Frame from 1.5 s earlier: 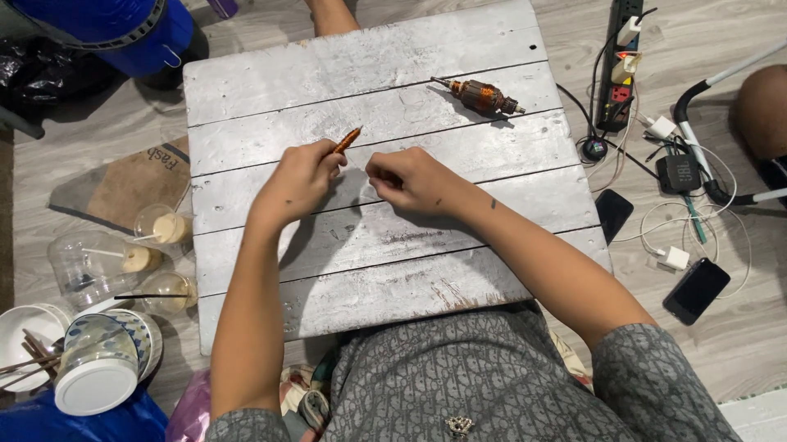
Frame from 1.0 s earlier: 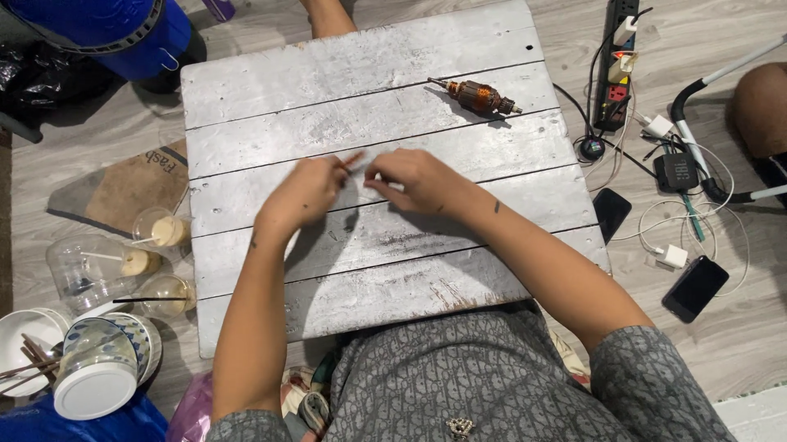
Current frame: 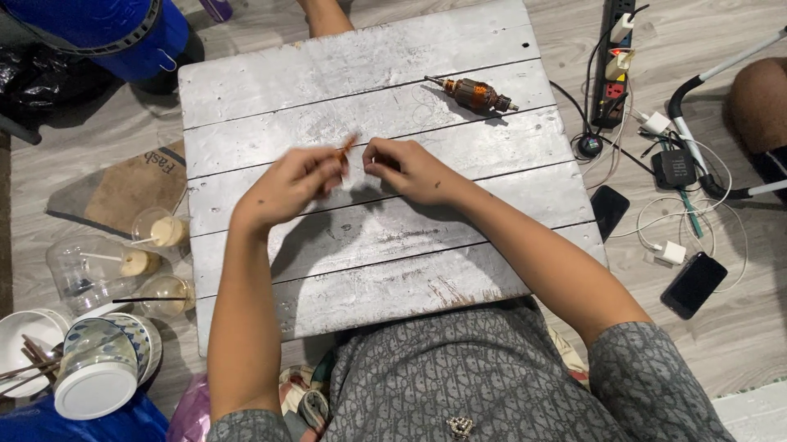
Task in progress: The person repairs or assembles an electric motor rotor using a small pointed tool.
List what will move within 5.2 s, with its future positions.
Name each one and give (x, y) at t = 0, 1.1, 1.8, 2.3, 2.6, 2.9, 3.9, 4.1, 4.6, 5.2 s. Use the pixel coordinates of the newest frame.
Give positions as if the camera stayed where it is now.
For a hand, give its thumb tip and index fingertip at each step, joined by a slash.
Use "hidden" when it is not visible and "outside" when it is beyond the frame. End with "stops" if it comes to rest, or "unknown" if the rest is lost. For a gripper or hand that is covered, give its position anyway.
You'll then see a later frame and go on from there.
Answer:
thin pointed tool wound with copper wire: (344, 150) (348, 166) (336, 142) (374, 207) (351, 157) (338, 148) (369, 197) (344, 151) (375, 194) (365, 171)
left hand: (338, 171)/(343, 182) (340, 179)/(341, 185) (331, 158)/(333, 166) (365, 214)/(363, 226) (346, 169)/(349, 177) (332, 168)/(339, 181) (358, 204)/(356, 216) (340, 163)/(343, 178) (367, 201)/(369, 211) (359, 180)/(365, 192)
right hand: (366, 171)/(369, 168) (359, 194)/(364, 185) (360, 194)/(364, 187) (370, 172)/(373, 167) (362, 194)/(373, 188) (366, 179)/(371, 174) (364, 176)/(370, 168) (364, 184)/(361, 172) (378, 183)/(382, 178) (376, 158)/(383, 161)

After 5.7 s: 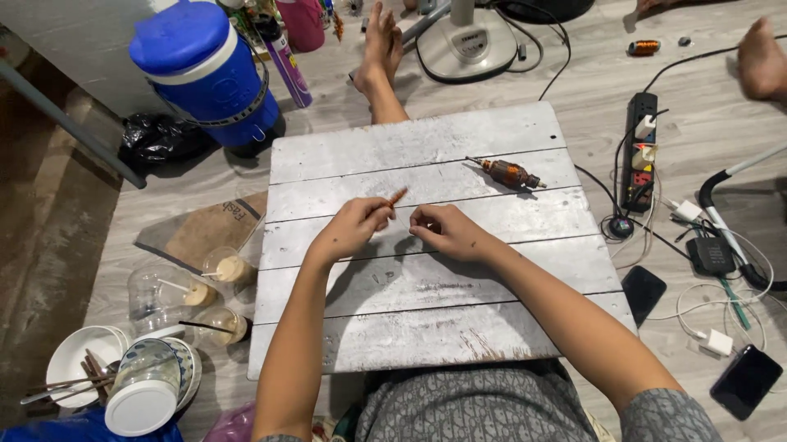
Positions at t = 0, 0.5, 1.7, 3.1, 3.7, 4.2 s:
thin pointed tool wound with copper wire: (392, 201) (392, 205) (399, 221) (415, 246) (418, 250) (390, 204)
left hand: (388, 215)/(391, 223) (388, 216)/(389, 223) (394, 228)/(396, 233) (406, 254)/(404, 264) (409, 256)/(411, 268) (389, 216)/(391, 226)

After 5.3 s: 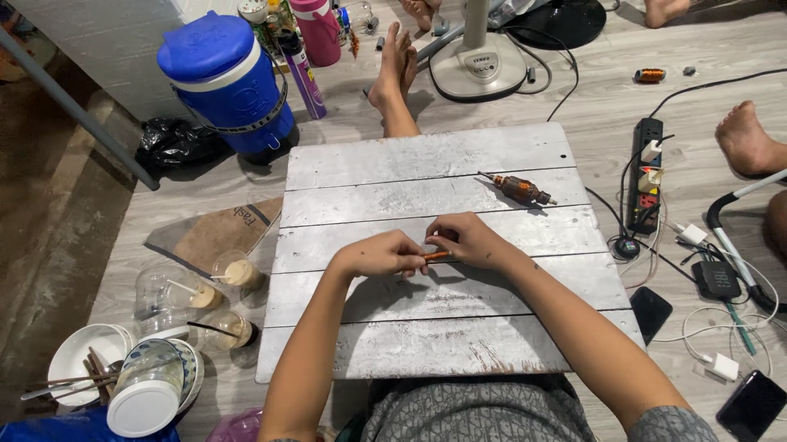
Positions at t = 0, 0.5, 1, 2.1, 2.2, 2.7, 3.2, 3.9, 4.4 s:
thin pointed tool wound with copper wire: (430, 257) (418, 234) (433, 263) (414, 236) (411, 227) (425, 261) (428, 246) (433, 262) (406, 220)
left hand: (423, 262)/(423, 273) (413, 242)/(412, 253) (425, 267)/(425, 278) (412, 245)/(408, 254) (410, 239)/(403, 250) (417, 267)/(413, 275) (420, 256)/(418, 266) (424, 267)/(423, 279) (402, 234)/(404, 245)

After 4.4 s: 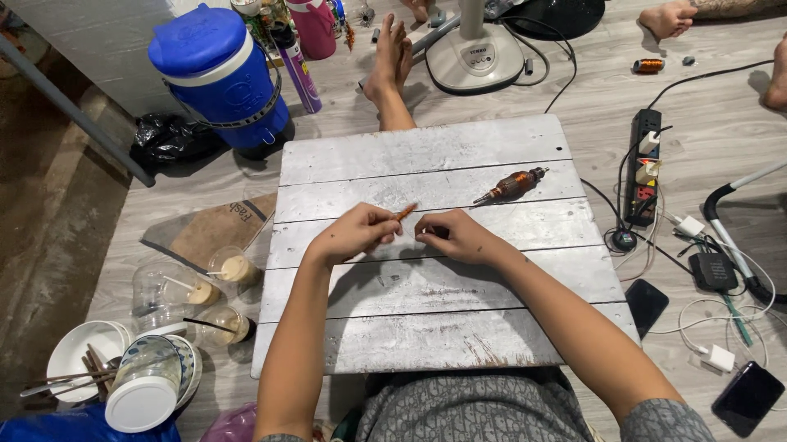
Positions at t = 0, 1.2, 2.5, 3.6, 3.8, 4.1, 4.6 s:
thin pointed tool wound with copper wire: (401, 215) (415, 218) (401, 200) (413, 215) (418, 211) (431, 243) (410, 215)
motor rotor with copper windings: (516, 185) (516, 185) (498, 186) (498, 189) (495, 191) (489, 193) (484, 188)
left hand: (397, 229)/(400, 241) (412, 229)/(410, 238) (401, 210)/(405, 218) (414, 225)/(409, 238) (417, 218)/(411, 235) (425, 247)/(424, 250) (409, 227)/(406, 239)
right hand: (420, 240)/(421, 236) (425, 235)/(426, 230) (425, 222)/(427, 217) (429, 230)/(425, 224) (427, 229)/(422, 222) (430, 227)/(430, 221) (425, 231)/(422, 224)

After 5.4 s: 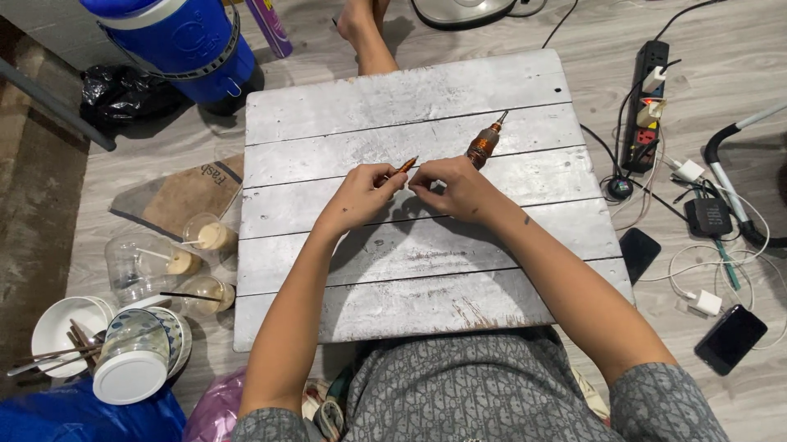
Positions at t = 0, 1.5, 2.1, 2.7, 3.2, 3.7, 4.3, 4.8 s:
thin pointed tool wound with copper wire: (398, 172) (356, 151) (366, 155) (313, 144) (277, 145) (236, 156) (247, 140) (364, 150)
motor rotor with copper windings: (483, 146) (467, 149) (455, 128) (456, 141) (477, 108) (494, 101) (488, 113) (492, 119)
left hand: (404, 177)/(399, 191) (367, 154)/(366, 161) (380, 159)/(380, 162) (320, 122)/(331, 129) (268, 118)/(281, 120) (211, 129)/(225, 127) (243, 110)/(255, 116) (376, 156)/(380, 155)
right hand: (414, 191)/(415, 184) (475, 160)/(464, 137) (461, 146)/(462, 115) (463, 156)/(454, 125) (476, 130)/(480, 99) (494, 122)/(496, 93) (485, 128)/(494, 103) (445, 155)/(442, 125)

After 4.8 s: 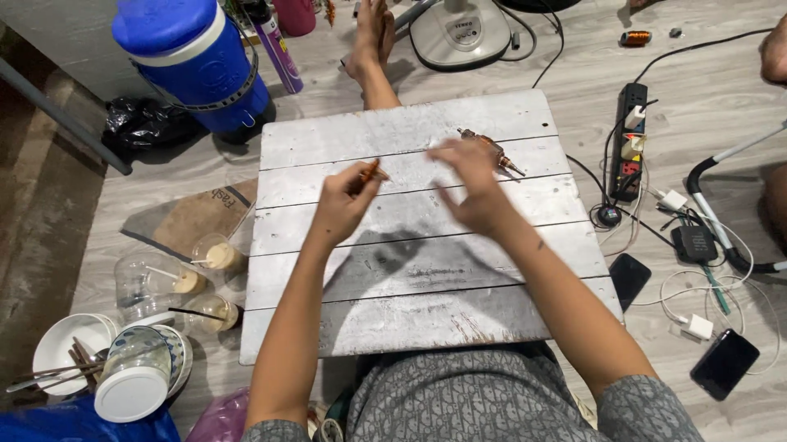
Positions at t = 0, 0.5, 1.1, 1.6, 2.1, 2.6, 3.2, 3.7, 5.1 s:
thin pointed tool wound with copper wire: (366, 174) (398, 191) (389, 181) (402, 200) (416, 236) (376, 175) (406, 219) (393, 188) (421, 222)
left hand: (377, 180)/(381, 179) (394, 199)/(392, 197) (387, 187)/(388, 203) (401, 208)/(401, 218) (409, 241)/(405, 247) (376, 182)/(376, 198) (402, 228)/(396, 234) (391, 196)/(390, 202) (417, 227)/(407, 229)
right hand: (441, 180)/(438, 153) (414, 195)/(417, 195) (409, 211)/(413, 205) (412, 210)/(418, 202) (410, 209)/(413, 203) (401, 215)/(404, 208) (409, 207)/(411, 207) (406, 209)/(408, 208) (419, 202)/(419, 195)

